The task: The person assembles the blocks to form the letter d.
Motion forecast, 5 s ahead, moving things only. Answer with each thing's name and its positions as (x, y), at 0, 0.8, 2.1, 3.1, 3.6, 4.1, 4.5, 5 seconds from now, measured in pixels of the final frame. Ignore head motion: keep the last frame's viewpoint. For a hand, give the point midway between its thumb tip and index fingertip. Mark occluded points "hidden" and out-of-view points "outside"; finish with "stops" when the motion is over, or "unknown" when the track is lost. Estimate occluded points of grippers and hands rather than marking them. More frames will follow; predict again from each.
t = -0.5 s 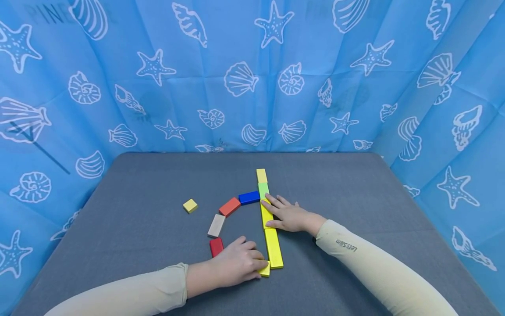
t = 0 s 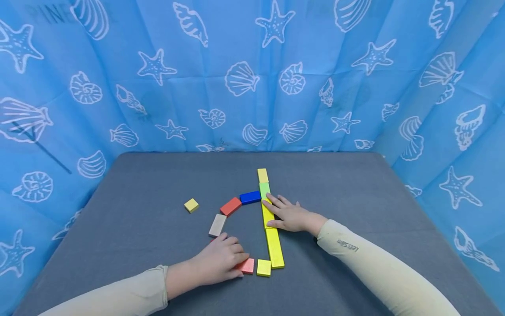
red rectangular block: (216, 246) (216, 246) (216, 246) (220, 254) (222, 258) (221, 258) (220, 256) (220, 253)
left hand: (253, 268) (255, 272) (267, 266) (249, 265) (233, 267) (230, 262) (228, 260) (223, 242)

